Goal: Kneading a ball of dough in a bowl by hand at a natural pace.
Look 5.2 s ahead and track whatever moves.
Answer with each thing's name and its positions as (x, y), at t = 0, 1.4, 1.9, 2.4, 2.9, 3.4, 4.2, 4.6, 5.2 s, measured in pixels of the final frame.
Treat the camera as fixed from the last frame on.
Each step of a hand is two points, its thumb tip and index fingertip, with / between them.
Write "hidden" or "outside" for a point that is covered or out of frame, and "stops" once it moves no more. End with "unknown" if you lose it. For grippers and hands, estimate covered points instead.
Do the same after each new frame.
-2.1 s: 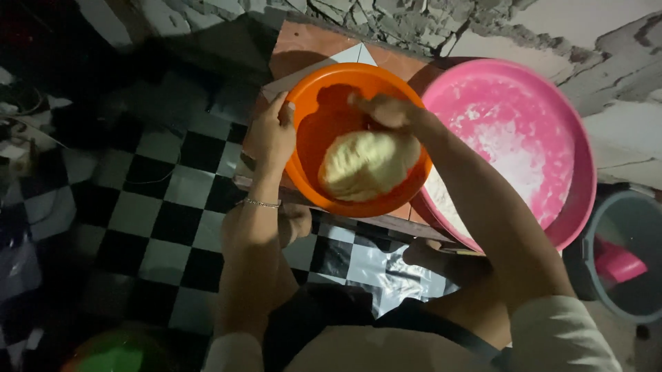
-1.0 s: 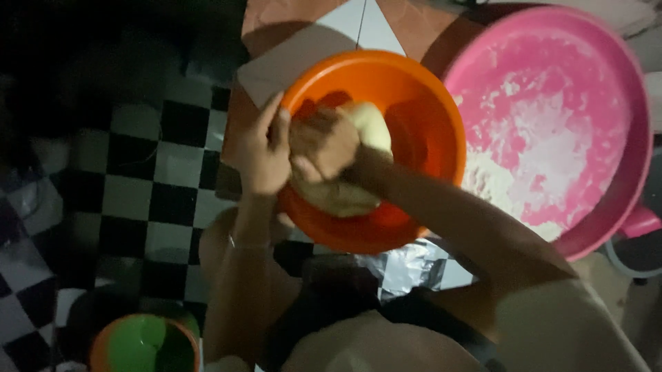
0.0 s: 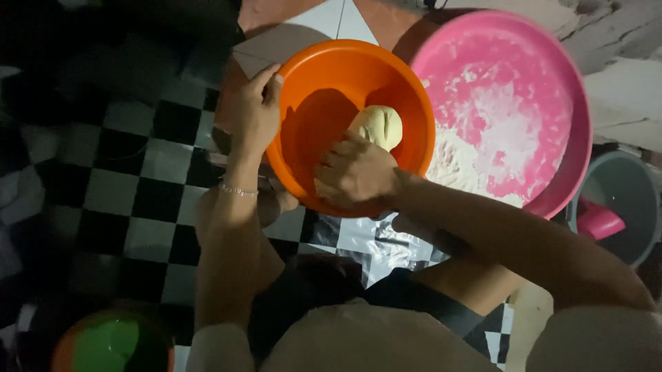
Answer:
pale yellow dough ball: (364, 150) (375, 145) (353, 123) (344, 138) (346, 154) (355, 169) (339, 130) (361, 156) (363, 152)
orange plastic bowl: (350, 128) (349, 131) (346, 106) (349, 127) (350, 137) (351, 131) (350, 118) (352, 130) (342, 124)
left hand: (281, 78)/(280, 70) (275, 85)/(278, 69) (274, 69)/(275, 58) (279, 74)/(277, 65) (273, 83)/(275, 75) (273, 84)/(271, 77) (277, 70)/(278, 60) (278, 80)/(279, 68) (271, 76)/(271, 65)
right hand: (320, 190)/(320, 175) (332, 194)/(344, 185) (300, 177)/(325, 170) (325, 84)/(337, 82) (340, 110)/(348, 108) (300, 173)/(328, 160) (282, 104)/(307, 116) (316, 126)/(323, 136) (303, 195)/(316, 170)

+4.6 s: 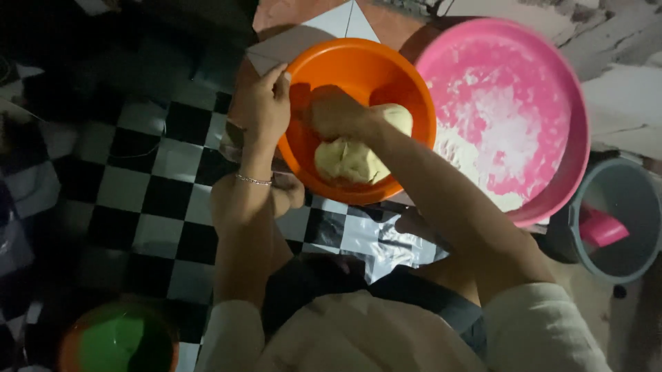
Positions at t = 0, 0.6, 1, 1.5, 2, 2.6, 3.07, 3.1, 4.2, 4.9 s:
pale yellow dough ball: (362, 147) (363, 139) (340, 114) (346, 136) (363, 125) (342, 108) (346, 132) (347, 134) (336, 121) (350, 148)
orange plastic bowl: (353, 121) (344, 114) (338, 91) (336, 111) (332, 107) (335, 99) (338, 117) (338, 118) (345, 102) (351, 116)
left hand: (284, 73)/(285, 63) (278, 68)/(278, 59) (277, 43)/(277, 39) (261, 66)/(263, 55) (261, 68)/(263, 57) (269, 52)/(266, 51) (268, 65)/(267, 64) (268, 64)/(267, 63) (276, 51)/(274, 54) (286, 58)/(282, 59)
right hand: (320, 119)/(326, 128) (307, 179)/(319, 157) (253, 103)/(266, 112) (283, 130)/(304, 151) (325, 174)/(331, 162) (285, 141)/(311, 132) (327, 113)/(318, 75) (331, 117)/(319, 78) (293, 101)/(303, 102) (289, 144)/(319, 143)

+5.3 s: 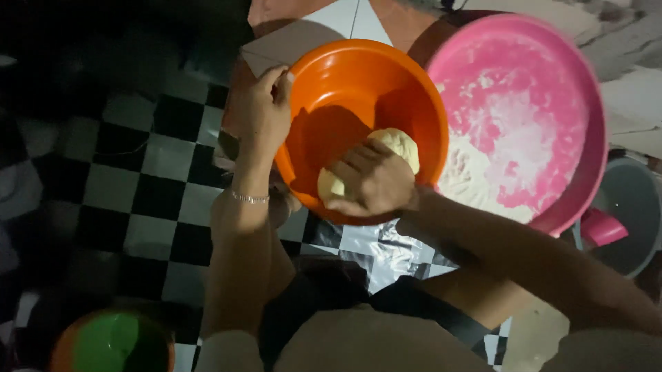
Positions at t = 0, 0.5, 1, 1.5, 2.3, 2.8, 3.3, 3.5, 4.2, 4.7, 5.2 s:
pale yellow dough ball: (370, 167) (347, 133) (357, 162) (386, 169) (359, 138) (399, 154) (374, 136) (362, 124) (392, 153) (383, 140) (363, 135)
orange plastic bowl: (360, 131) (355, 118) (354, 141) (357, 137) (364, 138) (360, 141) (356, 122) (357, 120) (364, 148) (359, 132) (359, 134)
left hand: (289, 77)/(289, 68) (282, 68)/(276, 63) (280, 94)/(276, 86) (285, 90)/(281, 80) (296, 87)/(286, 79) (296, 97)/(286, 84) (296, 77)/(288, 67) (291, 73)/(286, 62) (297, 98)/(290, 84) (293, 87)/(285, 80) (285, 80)/(275, 69)
right hand: (326, 202)/(329, 167) (295, 132)/(315, 124) (303, 175)/(322, 168) (339, 217)/(351, 197) (285, 136)/(306, 131) (345, 211)/(359, 184) (332, 198)/(341, 177) (289, 154)/(304, 145) (331, 193)/(350, 182) (326, 194)/(337, 183) (293, 121)/(307, 110)

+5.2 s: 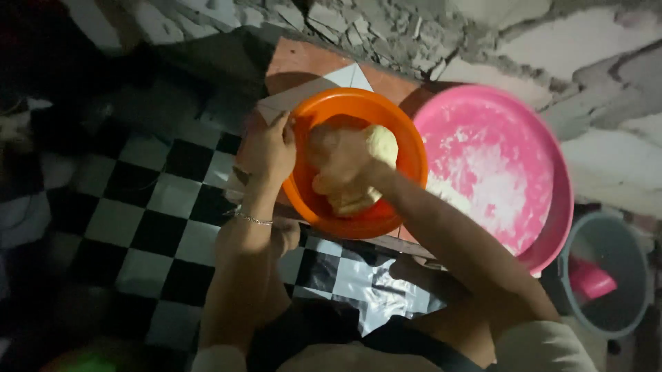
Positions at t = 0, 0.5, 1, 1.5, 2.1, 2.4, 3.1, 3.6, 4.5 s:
pale yellow dough ball: (357, 168) (362, 187) (354, 182) (339, 151) (343, 187) (365, 203) (337, 173) (336, 184) (358, 206)
orange plastic bowl: (353, 162) (356, 168) (352, 159) (354, 151) (354, 175) (357, 172) (357, 157) (358, 178) (359, 169)
left hand: (293, 117)/(284, 110) (292, 123)/(288, 123) (288, 120)/(285, 119) (289, 121)/(284, 115) (294, 128)/(288, 127) (293, 131)/(289, 127) (293, 121)/(288, 122) (297, 125)/(294, 126) (295, 127)/(291, 128)
right hand: (296, 154)/(308, 147) (361, 130)/(365, 126) (315, 194)/(332, 183) (294, 139)/(305, 140) (336, 143)/(336, 142) (329, 166)/(351, 178) (319, 171)/(321, 167) (307, 148)/(329, 153) (325, 230)/(332, 196)

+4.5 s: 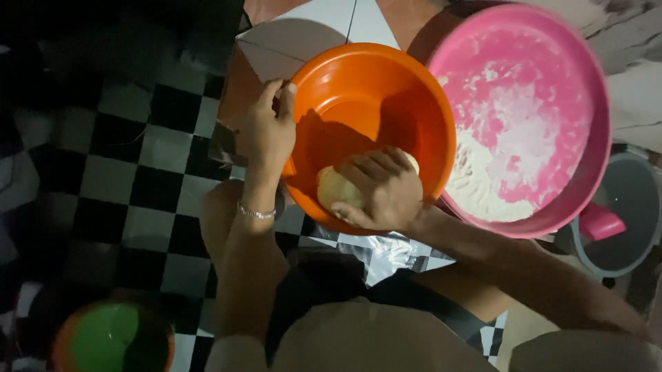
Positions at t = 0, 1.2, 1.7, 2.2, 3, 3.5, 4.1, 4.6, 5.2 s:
pale yellow dough ball: (365, 184) (378, 184) (348, 134) (376, 159) (364, 132) (380, 143) (381, 141) (369, 145) (372, 173)
orange plastic bowl: (366, 138) (351, 141) (351, 120) (355, 133) (360, 117) (356, 124) (361, 121) (363, 123) (365, 144)
left hand: (288, 89)/(284, 88) (277, 82)/(272, 78) (279, 59)/(282, 59) (279, 72)/(277, 74) (276, 71)/(270, 67) (273, 81)/(270, 76) (282, 77)/(277, 75) (280, 71)/(278, 71) (286, 82)/(280, 85)
right hand: (329, 213)/(336, 171) (333, 216)/(338, 195) (293, 135)/(304, 130) (305, 168)/(320, 164) (290, 146)/(307, 151) (326, 145)/(336, 153) (311, 175)/(332, 170) (298, 90)/(313, 102) (288, 152)/(314, 147)

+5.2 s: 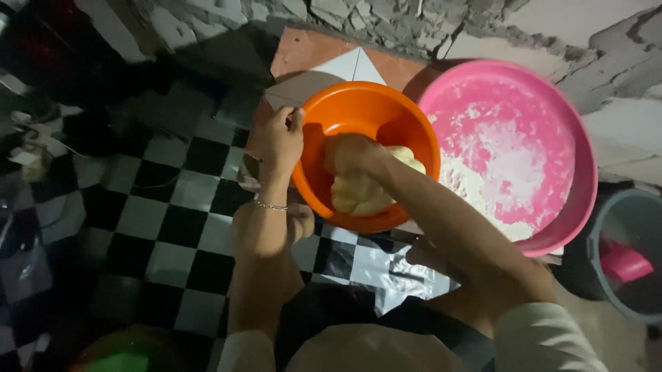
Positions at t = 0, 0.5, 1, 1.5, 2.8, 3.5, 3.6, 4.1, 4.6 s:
pale yellow dough ball: (372, 181) (375, 167) (360, 166) (350, 162) (348, 159) (342, 145) (341, 142) (328, 160) (309, 143)
orange plastic bowl: (365, 156) (359, 146) (358, 147) (365, 144) (366, 138) (364, 125) (364, 127) (345, 138) (319, 124)
left hand: (301, 106)/(297, 111) (301, 102)/(297, 106) (294, 99)/(292, 102) (295, 109)/(293, 109) (291, 103)/(290, 106) (300, 94)/(298, 98) (299, 94)/(298, 95) (274, 116)/(274, 116) (247, 106)/(246, 112)
right hand: (302, 161)/(323, 162) (331, 195)/(341, 187) (350, 137)/(363, 130) (358, 123)/(362, 131) (313, 147)/(318, 133) (308, 152)/(309, 134) (308, 144)/(309, 127) (422, 155)/(428, 130) (575, 233)/(588, 226)

